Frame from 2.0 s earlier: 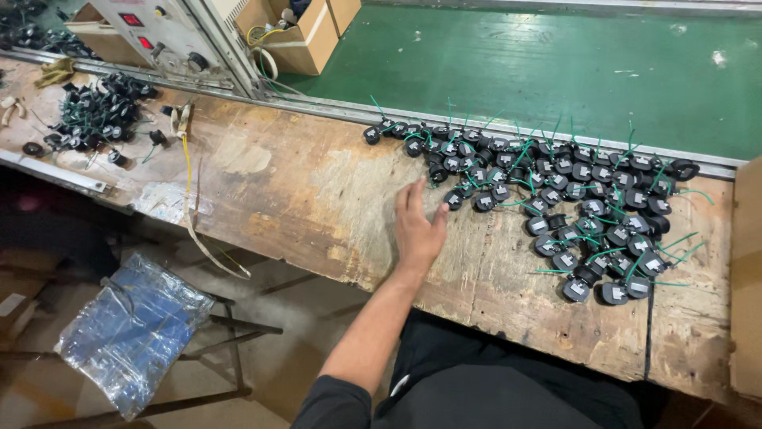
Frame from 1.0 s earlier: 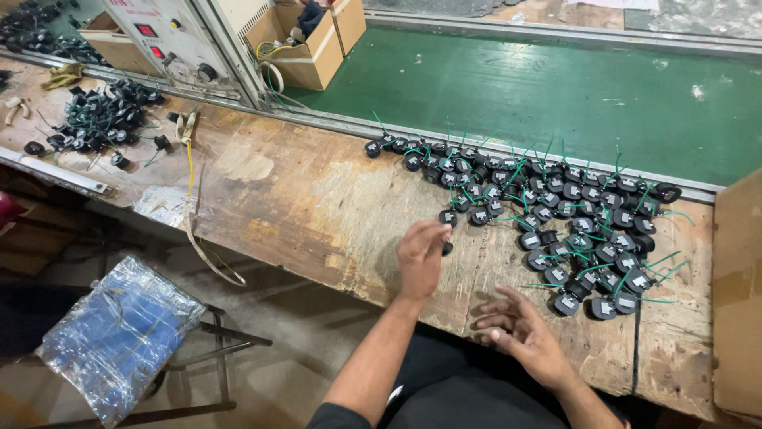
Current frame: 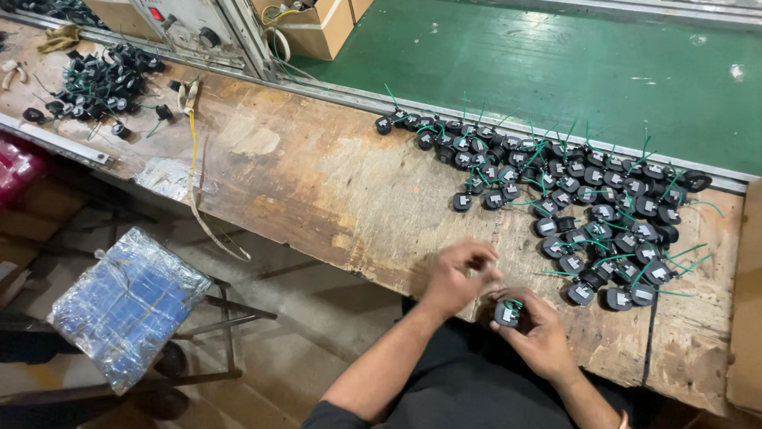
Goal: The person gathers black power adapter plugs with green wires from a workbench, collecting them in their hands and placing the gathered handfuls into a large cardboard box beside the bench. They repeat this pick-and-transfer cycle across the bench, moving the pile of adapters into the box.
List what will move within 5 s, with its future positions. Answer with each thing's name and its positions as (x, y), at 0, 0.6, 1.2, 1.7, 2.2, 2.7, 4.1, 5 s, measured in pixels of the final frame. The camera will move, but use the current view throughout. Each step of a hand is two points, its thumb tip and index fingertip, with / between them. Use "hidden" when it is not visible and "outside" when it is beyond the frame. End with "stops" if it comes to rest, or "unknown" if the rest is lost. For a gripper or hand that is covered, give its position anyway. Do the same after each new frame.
black adapter with green wire: (507, 312) (525, 308) (523, 305) (520, 310) (518, 314) (522, 309) stops
black adapter with green wire: (462, 201) (479, 234) (497, 285) (517, 304) (518, 313) (523, 309) stops
left hand: (498, 268)/(488, 256) (483, 250)/(482, 236) (504, 273)/(506, 243) (518, 310)/(507, 300) (453, 220)/(448, 214) (442, 218)/(435, 209) stops
right hand: (495, 325)/(501, 298) (508, 314)/(517, 277) (507, 321)/(527, 274) (504, 323)/(507, 303) (499, 322)/(506, 302) (508, 319)/(510, 286) (509, 315)/(505, 301) (509, 314)/(506, 302)

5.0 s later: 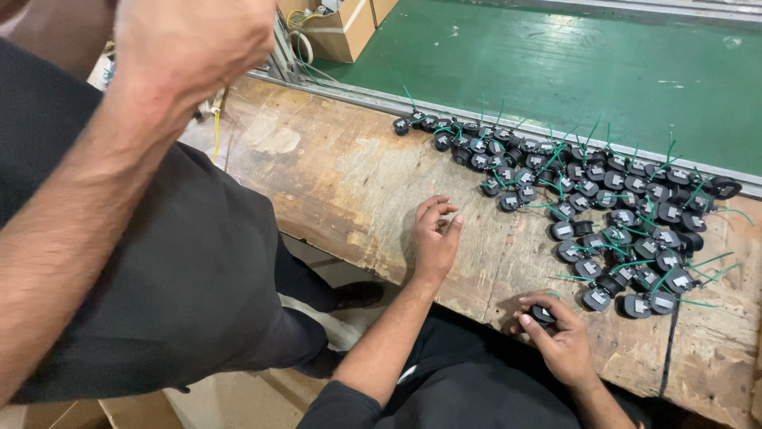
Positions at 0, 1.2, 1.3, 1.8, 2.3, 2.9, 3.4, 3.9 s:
black adapter with green wire: (542, 315) (534, 320) (533, 319) (530, 314) (531, 319) (534, 326) (544, 325) (547, 334)
black adapter with green wire: hidden hidden (455, 157) (481, 274) (530, 315) (533, 328) (547, 332) (552, 341)
black adapter with green wire: hidden hidden hidden (468, 176) (468, 176) (468, 176) (520, 301) (537, 320)
left hand: (460, 219)/(455, 211) (462, 162)/(455, 128) (461, 166)/(456, 143) (481, 261)/(490, 254) (524, 309)/(523, 297) (450, 188)/(437, 177) (509, 273)/(517, 270) (525, 312)/(526, 299)
right hand: (524, 318)/(521, 306) (518, 324)/(514, 310) (517, 324)/(514, 310) (513, 331)/(518, 293) (517, 331)/(524, 305) (511, 336)/(525, 316) (518, 329)/(531, 293) (521, 340)/(528, 314)

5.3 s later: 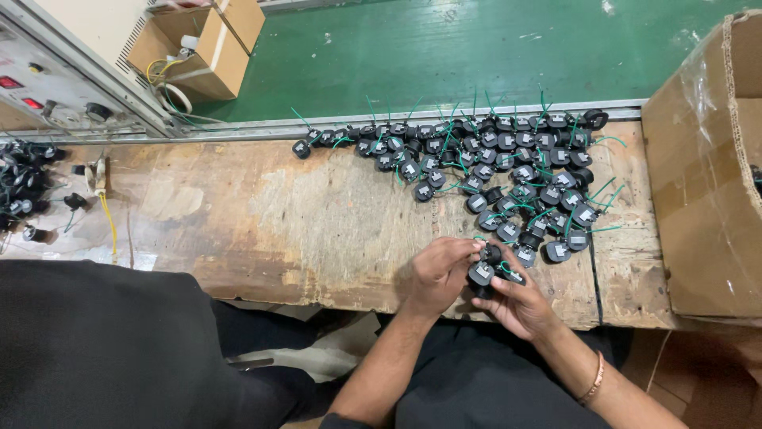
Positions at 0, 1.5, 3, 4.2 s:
black adapter with green wire: hidden (384, 231) (472, 312) hidden
left hand: (473, 255)/(477, 245) (378, 219)/(380, 212) (475, 301)/(475, 292) (444, 255)/(442, 240)
right hand: (495, 279)/(488, 241) (690, 312)/(760, 300) (465, 321)/(470, 302) (614, 290)/(640, 267)

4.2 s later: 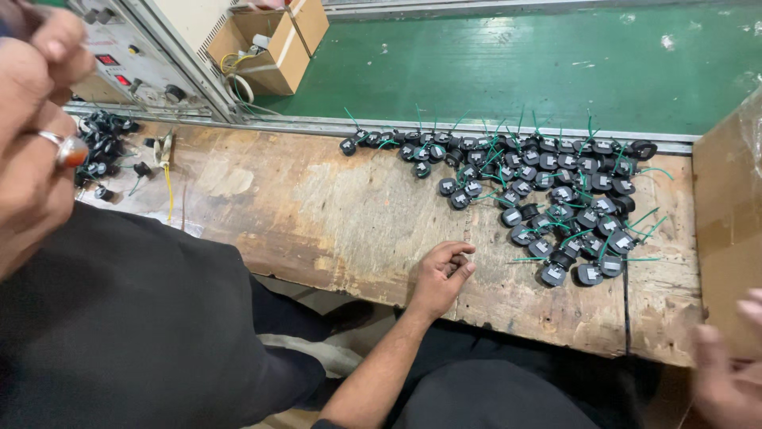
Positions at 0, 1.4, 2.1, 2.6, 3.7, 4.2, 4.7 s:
left hand: (473, 267)/(473, 252) (471, 271)/(487, 262) (600, 367)/(635, 420) unknown
right hand: (649, 323)/(681, 302) (496, 321)/(491, 306) (496, 327)/(491, 311) (497, 323)/(492, 307) (499, 325)/(497, 307) (488, 335)/(486, 317) (499, 332)/(498, 314)

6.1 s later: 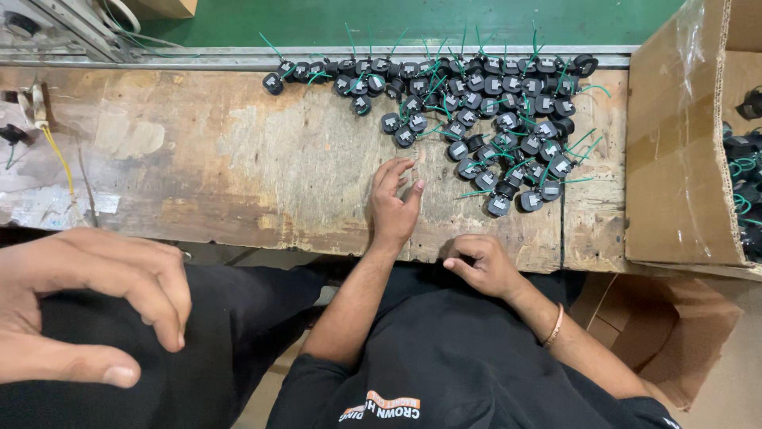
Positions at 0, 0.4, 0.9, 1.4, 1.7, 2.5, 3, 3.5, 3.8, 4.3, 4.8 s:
black adapter with green wire: (405, 137) (404, 168) (402, 207) (410, 214) (449, 243) (454, 241) (447, 249) (452, 244) (457, 234) (453, 246) (458, 241)
black adapter with green wire: (391, 123) (391, 123) (391, 123) (391, 123) (391, 123) (391, 123) (391, 123) (388, 134) (431, 220) (445, 243) (457, 239)
left hand: (421, 184)/(412, 161) (428, 177)/(415, 141) (416, 206)/(411, 182) (407, 205)/(405, 191) (443, 224)/(451, 215) (445, 249)/(447, 236) (450, 245)/(434, 236) (380, 136)/(380, 126) (418, 199)/(420, 190) (449, 239)/(434, 229) (405, 144)/(405, 132)
right hand: (444, 263)/(455, 263) (435, 260)/(432, 252) (493, 259)/(483, 268) (445, 253)/(447, 208) (444, 256)/(443, 232) (448, 259)/(442, 239) (441, 261)/(439, 242) (443, 252)/(436, 224) (443, 248)/(448, 204) (438, 253)/(443, 236) (448, 246)/(442, 221)

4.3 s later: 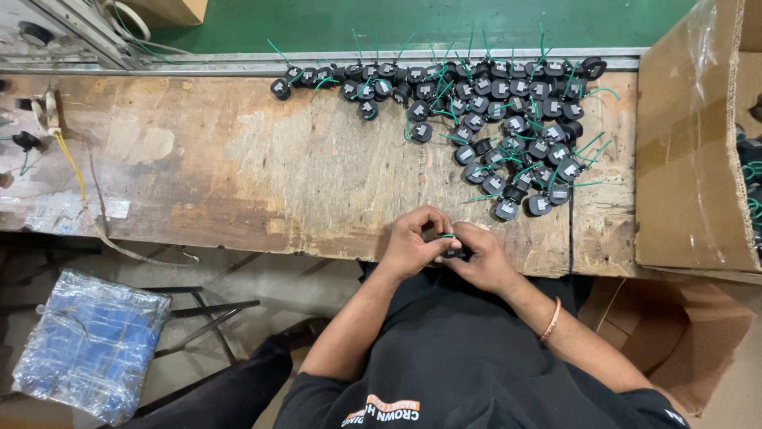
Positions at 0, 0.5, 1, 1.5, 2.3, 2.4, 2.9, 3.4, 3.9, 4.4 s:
black adapter with green wire: (460, 250) (465, 246) (463, 248) (462, 249) (468, 251) (468, 251) (472, 252) (476, 251) (470, 255) (468, 261)
black adapter with green wire: (421, 132) (419, 136) (458, 244) (459, 249) (470, 255) (469, 255) (473, 257) (482, 256) (474, 259) (471, 265)
black adapter with green wire: hidden hidden hidden hidden hidden hidden (407, 195) (393, 204) (453, 251) (450, 252)
left hand: (456, 243)/(441, 233) (410, 148)/(411, 136) (450, 227)/(459, 219) (428, 221)/(417, 214) (382, 117)/(365, 79) (390, 141)/(374, 102) (422, 187)/(412, 156) (402, 218)/(406, 203) (450, 237)/(454, 228) (453, 253)/(437, 245)
right hand: (445, 257)/(450, 240) (455, 251)/(449, 225) (447, 261)/(450, 228) (447, 266)/(455, 242) (441, 262)/(455, 249) (440, 262)/(455, 250) (443, 263)/(454, 250) (452, 263)/(453, 250) (448, 268)/(448, 237) (444, 265)/(444, 239)

